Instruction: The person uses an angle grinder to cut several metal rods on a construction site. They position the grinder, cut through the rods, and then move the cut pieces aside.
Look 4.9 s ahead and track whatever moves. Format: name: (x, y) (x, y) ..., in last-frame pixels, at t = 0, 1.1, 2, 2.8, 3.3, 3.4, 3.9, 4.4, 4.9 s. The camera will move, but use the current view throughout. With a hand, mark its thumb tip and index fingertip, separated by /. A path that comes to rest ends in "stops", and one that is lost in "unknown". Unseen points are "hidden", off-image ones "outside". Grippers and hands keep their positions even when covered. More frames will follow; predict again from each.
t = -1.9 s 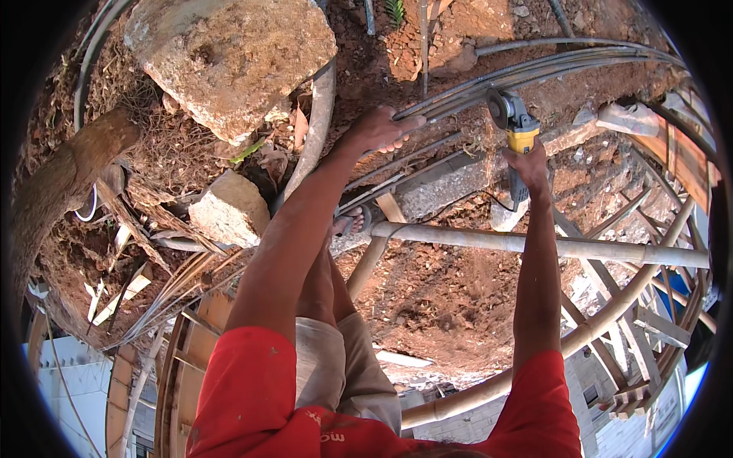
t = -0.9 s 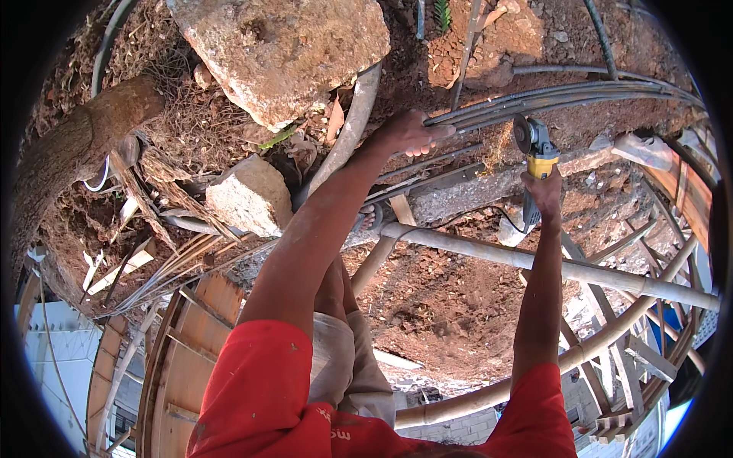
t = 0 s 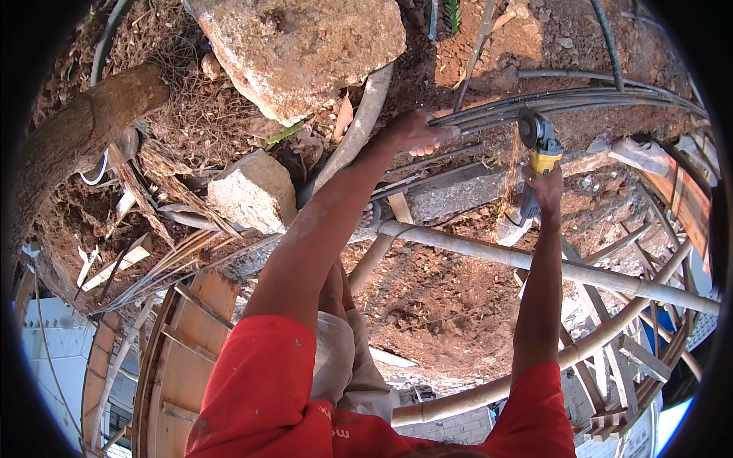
left hand: (461, 136)/(431, 144) (459, 139)/(429, 140) (455, 137)/(426, 112) (458, 136)/(422, 112) (458, 138)/(429, 127) (461, 139)/(433, 132) stops

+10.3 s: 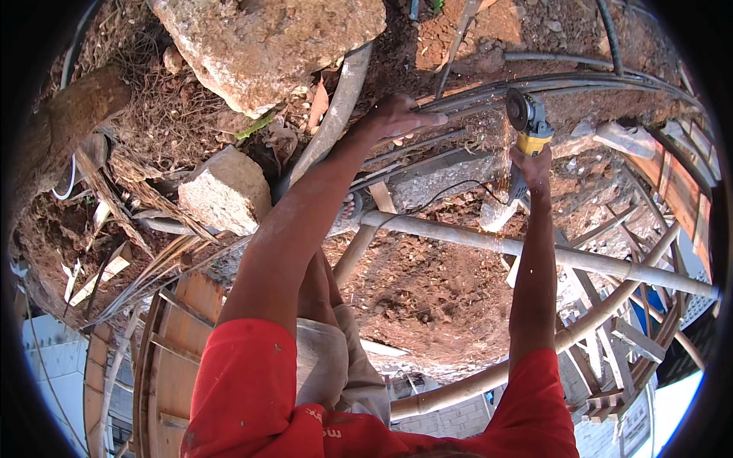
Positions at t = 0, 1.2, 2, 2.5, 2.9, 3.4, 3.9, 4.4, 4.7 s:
yellow angle grinder: (531, 141) (532, 143) (531, 143) (534, 164) (520, 181) (524, 170) (538, 167) (549, 173) (552, 170)
bundle of long metal rods: (442, 105) (442, 105) (439, 103) (440, 105) (431, 104) (436, 99) (443, 102) (442, 115) (436, 119)
left hand: (441, 125)/(413, 121) (442, 126)/(412, 121) (441, 123)/(408, 119) (441, 130)/(402, 109) (419, 120)/(398, 94) (426, 121)/(407, 95) (429, 113)/(421, 105) (441, 129)/(427, 110) (438, 147)/(424, 126)
right hand: (512, 147)/(521, 140) (513, 150)/(520, 142) (512, 150)/(519, 142) (518, 172)/(525, 164) (502, 186)/(508, 181) (506, 176)/(513, 168) (518, 173)/(527, 163) (529, 177)/(534, 168) (533, 176)/(537, 169)

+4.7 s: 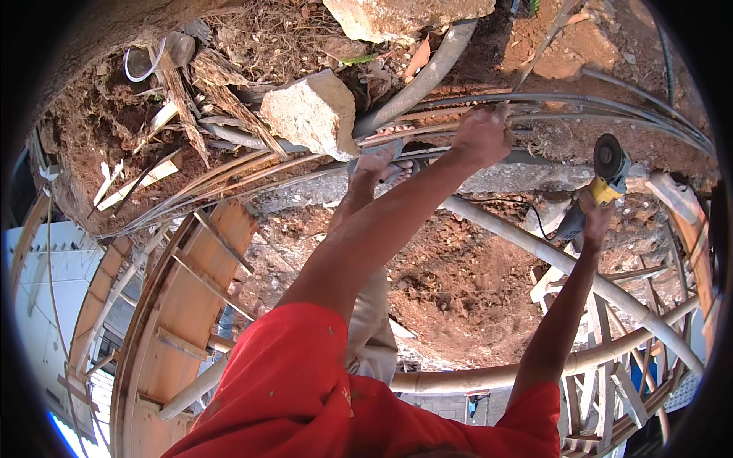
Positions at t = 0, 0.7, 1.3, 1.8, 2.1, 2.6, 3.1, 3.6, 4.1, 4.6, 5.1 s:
yellow angle grinder: (602, 190) (598, 170) (595, 163) stops
left hand: (508, 134)/(499, 113) (505, 121)/(492, 96) (502, 120)/(492, 101) (502, 119)/(495, 104) (503, 121)/(496, 103) (506, 122)/(496, 104) (503, 122)/(492, 114) (505, 123)/(493, 115) (507, 122)/(492, 115) (510, 124)/(494, 103) (501, 121)/(494, 105)
right hand: (584, 191)/(589, 185) (580, 175)/(587, 165) (579, 167)/(587, 160) (579, 164)/(585, 156) (579, 161)/(586, 153) (578, 158)/(585, 152) (577, 160)/(587, 151) (575, 158)/(585, 149) (575, 158)/(584, 152) stops

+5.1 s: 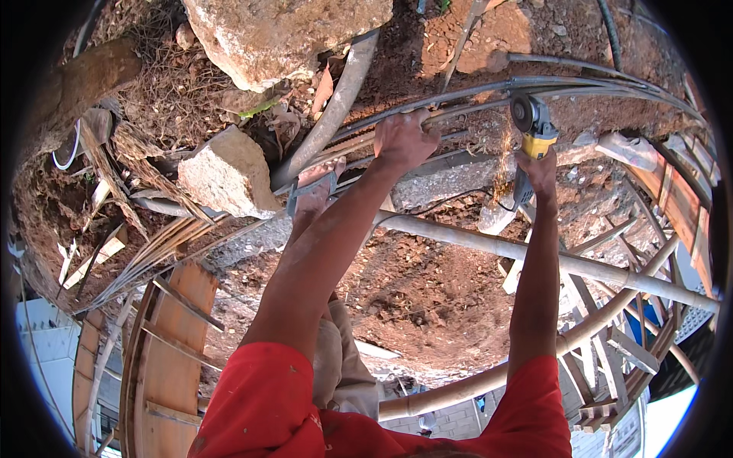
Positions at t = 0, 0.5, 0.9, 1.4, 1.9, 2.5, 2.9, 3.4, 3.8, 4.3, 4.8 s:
yellow angle grinder: (536, 144) (538, 138) (536, 179) (530, 195) (534, 177) (544, 162) (544, 145) (540, 138) (539, 136) stops
bundle of long metal rods: (442, 112) (442, 111) (440, 137) (424, 123) (443, 108) (448, 114) (446, 108) (442, 106) stops
left hand: (432, 131)/(422, 116) (437, 130)/(424, 115) (434, 152)/(426, 139) (401, 133)/(403, 116) (425, 111)/(417, 85) (434, 126)/(417, 109) (434, 121)/(419, 111) stops
right hand: (518, 151)/(524, 145) (517, 146)/(525, 136) (519, 186)/(526, 177) (512, 198)/(520, 192) (515, 181)/(522, 174) (526, 173)/(534, 163) (528, 158)/(533, 147) (525, 150)/(530, 142) (522, 149)/(527, 141) (522, 146)/(527, 136) (520, 143)/(526, 134)

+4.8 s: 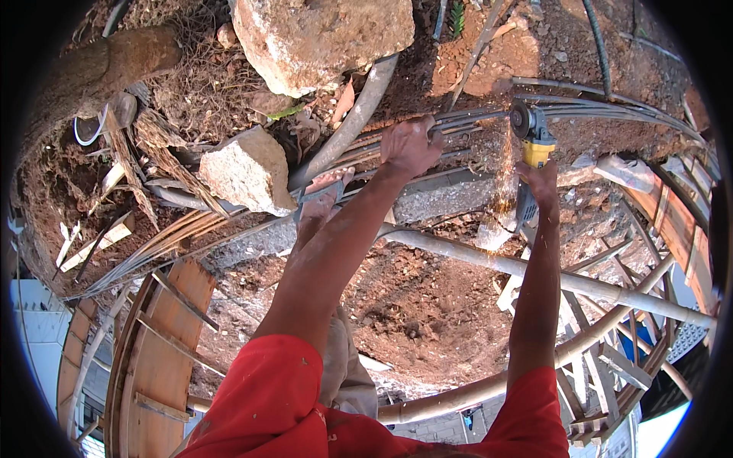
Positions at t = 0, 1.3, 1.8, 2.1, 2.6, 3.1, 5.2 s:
yellow angle grinder: (536, 152) (536, 246) (534, 233) (529, 224) (523, 219) (517, 217) (526, 209)
bundle of long metal rods: (446, 121) (415, 132) (425, 142) stops
left hand: (438, 137)/(428, 125) (394, 134)/(397, 119) (400, 158)/(401, 141) (481, 223)/(474, 211) (503, 230)/(495, 227) (494, 223)/(488, 222) (418, 153)/(398, 137)
right hand: (519, 163)/(525, 155) (517, 249)/(521, 241) (515, 235)/(519, 229) (508, 229)/(510, 222) (503, 223)/(506, 217) (496, 222)/(500, 215) (505, 217)/(511, 209)

